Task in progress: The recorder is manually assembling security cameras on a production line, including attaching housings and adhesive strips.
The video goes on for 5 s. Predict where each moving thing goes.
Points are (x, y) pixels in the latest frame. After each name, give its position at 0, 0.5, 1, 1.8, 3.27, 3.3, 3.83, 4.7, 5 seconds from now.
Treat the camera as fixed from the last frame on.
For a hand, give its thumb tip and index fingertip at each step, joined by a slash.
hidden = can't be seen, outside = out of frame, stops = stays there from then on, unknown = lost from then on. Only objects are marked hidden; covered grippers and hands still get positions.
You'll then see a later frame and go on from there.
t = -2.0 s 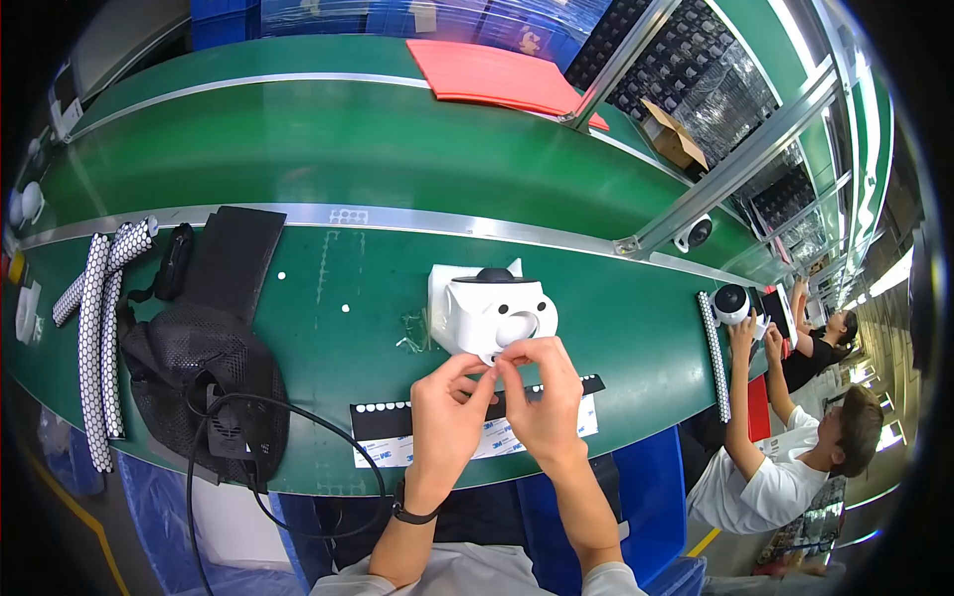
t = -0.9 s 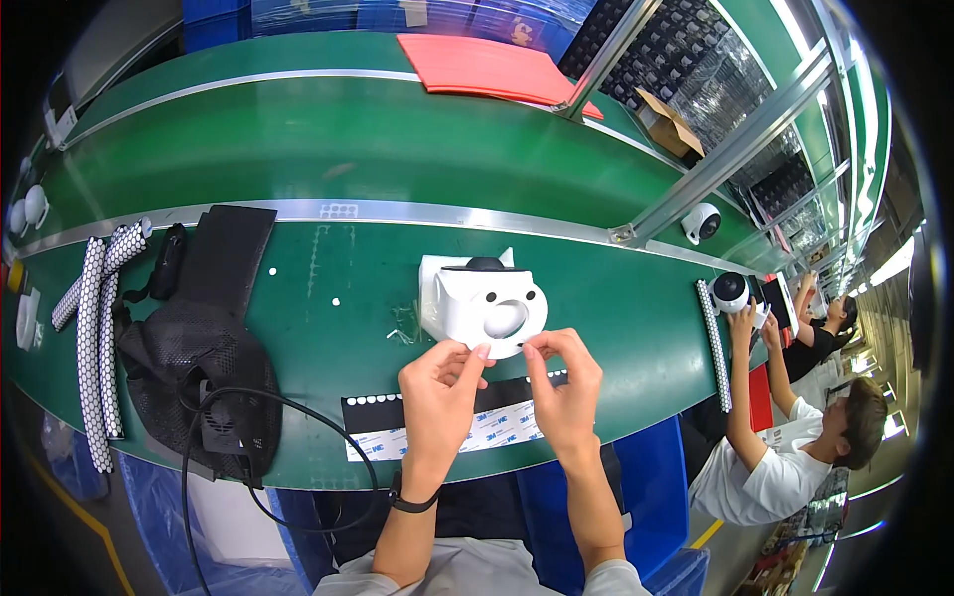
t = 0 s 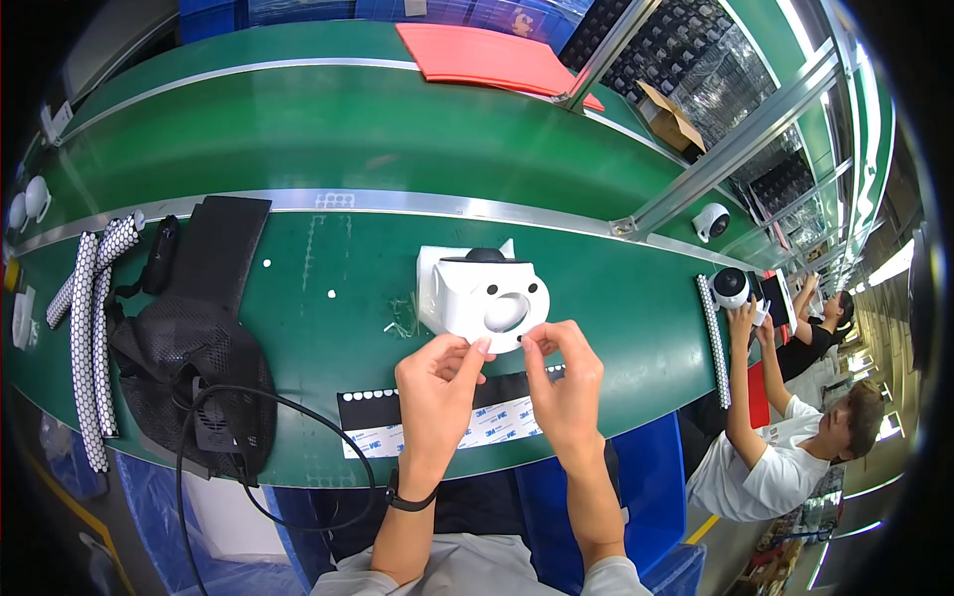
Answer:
white security camera with black face: (490, 294) (488, 292) (488, 296) (475, 330) (756, 162) stops
left hand: (483, 339)/(481, 351) (480, 338)/(481, 348) (479, 341)/(481, 351) (460, 395)/(442, 366) outside/(502, 564) outside unknown
right hand: (528, 341)/(530, 336) (542, 333)/(557, 321) (514, 335)/(507, 319) (510, 395)/(550, 252) (572, 268)/(584, 234) (582, 262)/(592, 236) (581, 272)/(578, 259) (582, 282)/(585, 280) (573, 282)/(579, 297)

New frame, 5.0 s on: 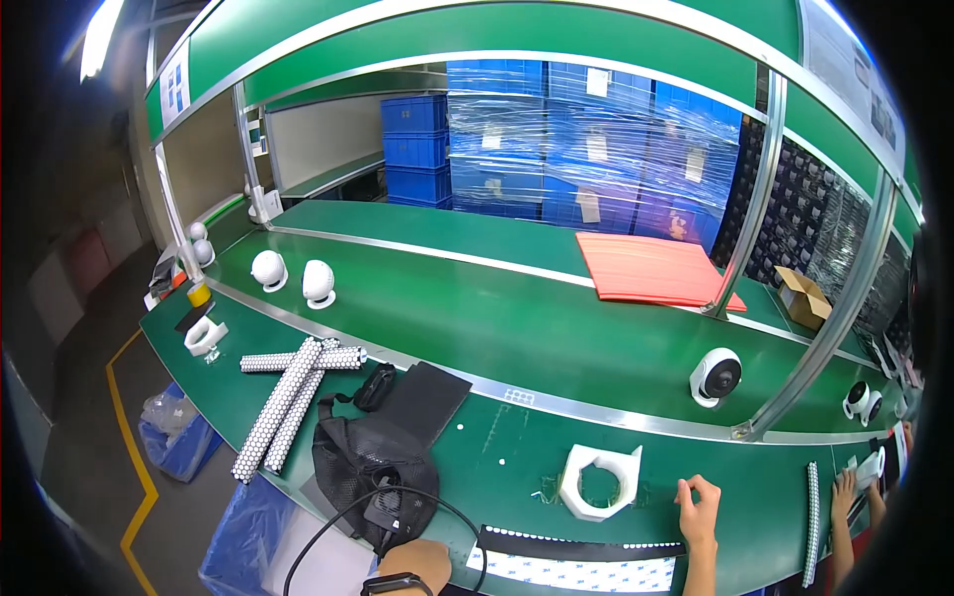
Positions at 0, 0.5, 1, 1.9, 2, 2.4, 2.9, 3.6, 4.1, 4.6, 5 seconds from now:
right hand: (681, 481)/(684, 494) (685, 474)/(684, 492) (680, 480)/(678, 493) (673, 483)/(669, 494) (677, 483)/(673, 496) (677, 482)/(672, 496) (679, 481)/(674, 495) (673, 491)/(691, 469) (687, 483)/(704, 458) stops

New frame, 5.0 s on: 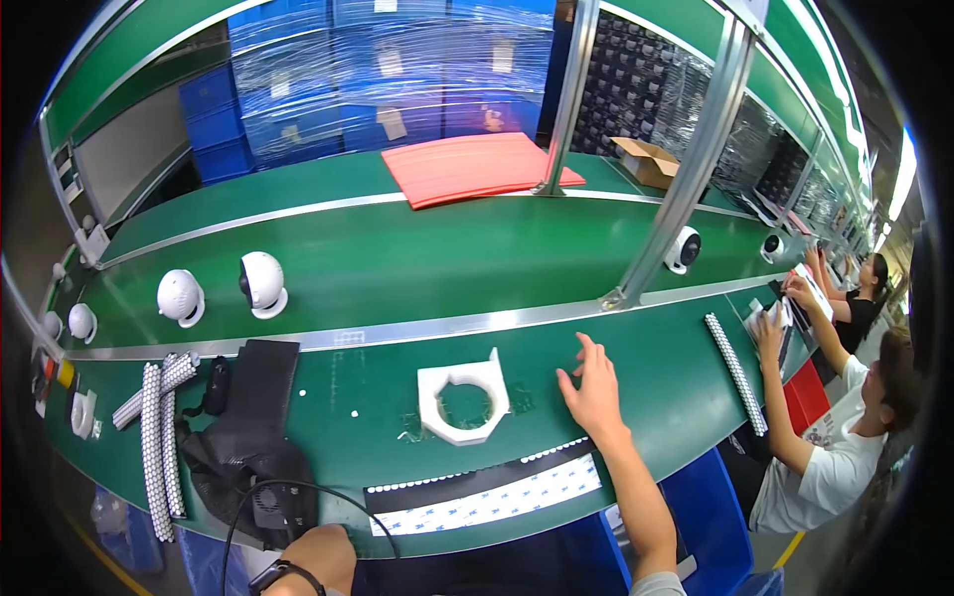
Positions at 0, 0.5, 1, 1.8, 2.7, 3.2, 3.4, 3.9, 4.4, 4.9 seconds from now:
white security camera with black face: (262, 283) (262, 283) (262, 283) (262, 283) (359, 267) (372, 271) (410, 320) (465, 402) (471, 407) (475, 405)
left hand: outside outside outside (598, 471)/(570, 463) (492, 415)/(469, 409) (446, 396)/(416, 373) (410, 378)/(382, 347) (453, 386)/(418, 352) (449, 383)/(414, 343) (545, 513)/(542, 491)
right hand: (563, 373)/(580, 335) (563, 379)/(582, 343) (563, 374)/(588, 334) (568, 375)/(589, 330) (380, 279)/(361, 234) (377, 295)/(395, 230) (436, 312)/(433, 278) (476, 405)/(470, 343) (491, 396)/(471, 335) (526, 454)/(526, 447)

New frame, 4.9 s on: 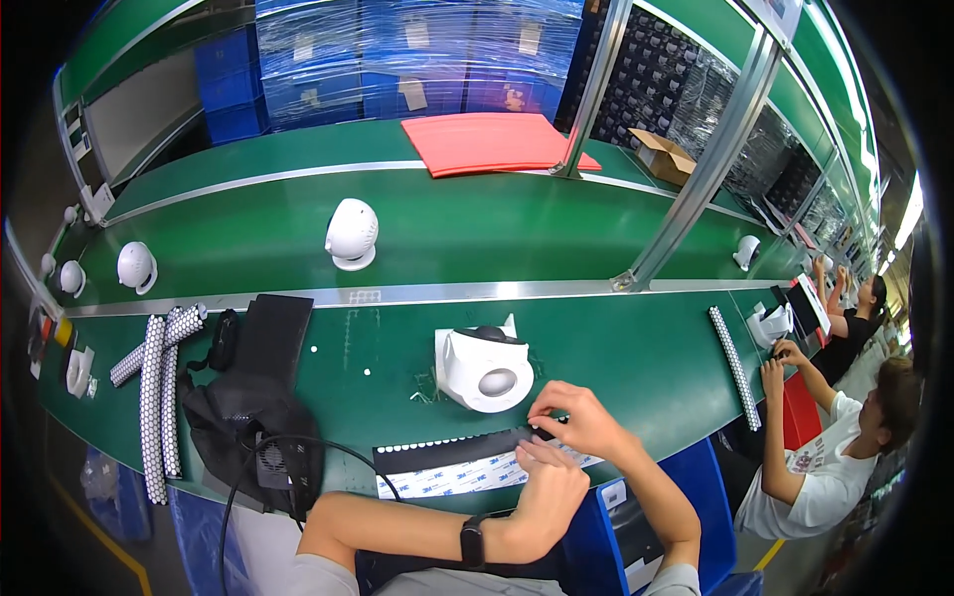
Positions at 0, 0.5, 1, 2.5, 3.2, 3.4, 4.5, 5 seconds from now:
small round black pad: hidden hidden (544, 395) (520, 363) (517, 368) stops
left hand: (549, 481)/(547, 458) (532, 467)/(526, 443) (542, 485)/(535, 479) (473, 360)/(465, 349) (473, 358)/(465, 350) (469, 359)/(461, 351) (470, 364)/(455, 352) (472, 367)/(456, 356)
right hand: (533, 421)/(533, 413) (520, 433)/(523, 424) (541, 405)/(545, 394) (516, 370)/(531, 357) (518, 371)/(522, 367) (516, 370)/(522, 368) (503, 441)/(502, 431) (513, 444)/(504, 432)

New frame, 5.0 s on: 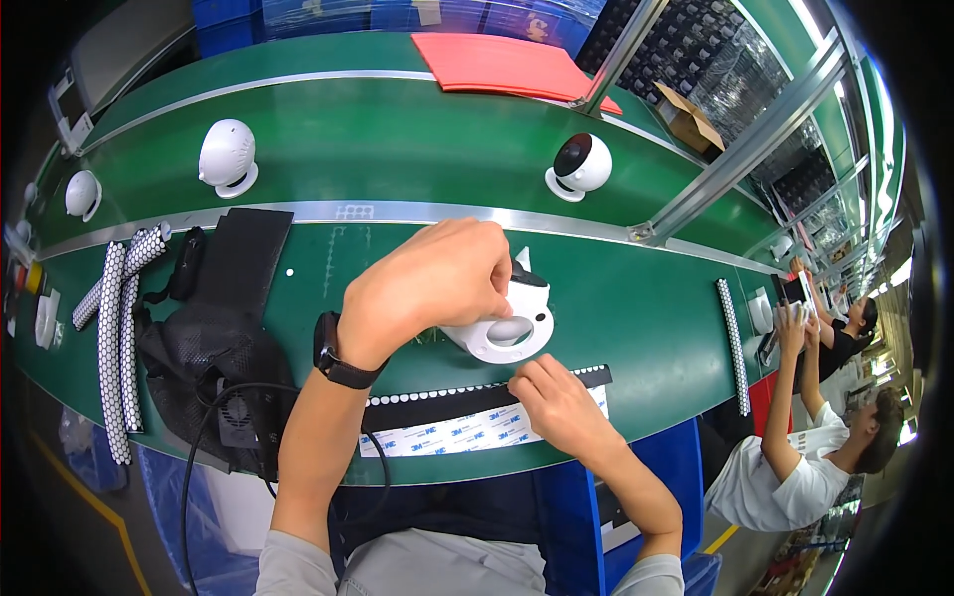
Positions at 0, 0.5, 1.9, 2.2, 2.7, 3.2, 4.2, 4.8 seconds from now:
left hand: (501, 312)/(481, 296) (511, 312)/(486, 280) (485, 396)/(473, 369) stops
right hand: (524, 399)/(515, 386) (523, 389)/(516, 377) (518, 373)/(521, 368) (516, 372)/(517, 366) (520, 372)/(523, 368) (523, 369)/(526, 363) (529, 363)/(529, 357) (529, 359)/(531, 353)

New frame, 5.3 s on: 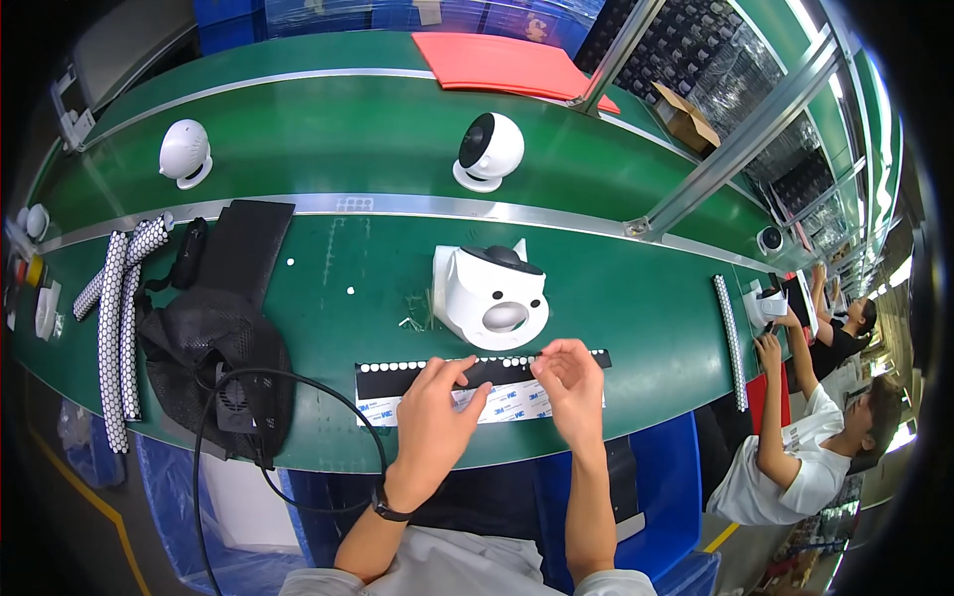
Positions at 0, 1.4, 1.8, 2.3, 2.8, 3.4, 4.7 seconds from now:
white security camera with black face: (489, 150) (489, 150) (489, 150) (489, 150) (601, 167) (619, 177) (604, 281)
small round black pad: (534, 359) (480, 339) (480, 337) hidden hidden hidden hidden
left hand: (477, 387)/(467, 358) (474, 353)/(471, 334) (473, 345)/(468, 337) (474, 338)/(462, 343) (476, 345)/(462, 348) (479, 346)/(462, 352) (457, 365)/(440, 345)
right hand: (534, 365)/(540, 352) (484, 338)/(491, 334) (511, 360)/(528, 348) (604, 233)/(606, 226) (616, 146)/(617, 148) (633, 156)/(645, 155) (636, 297)/(642, 297)

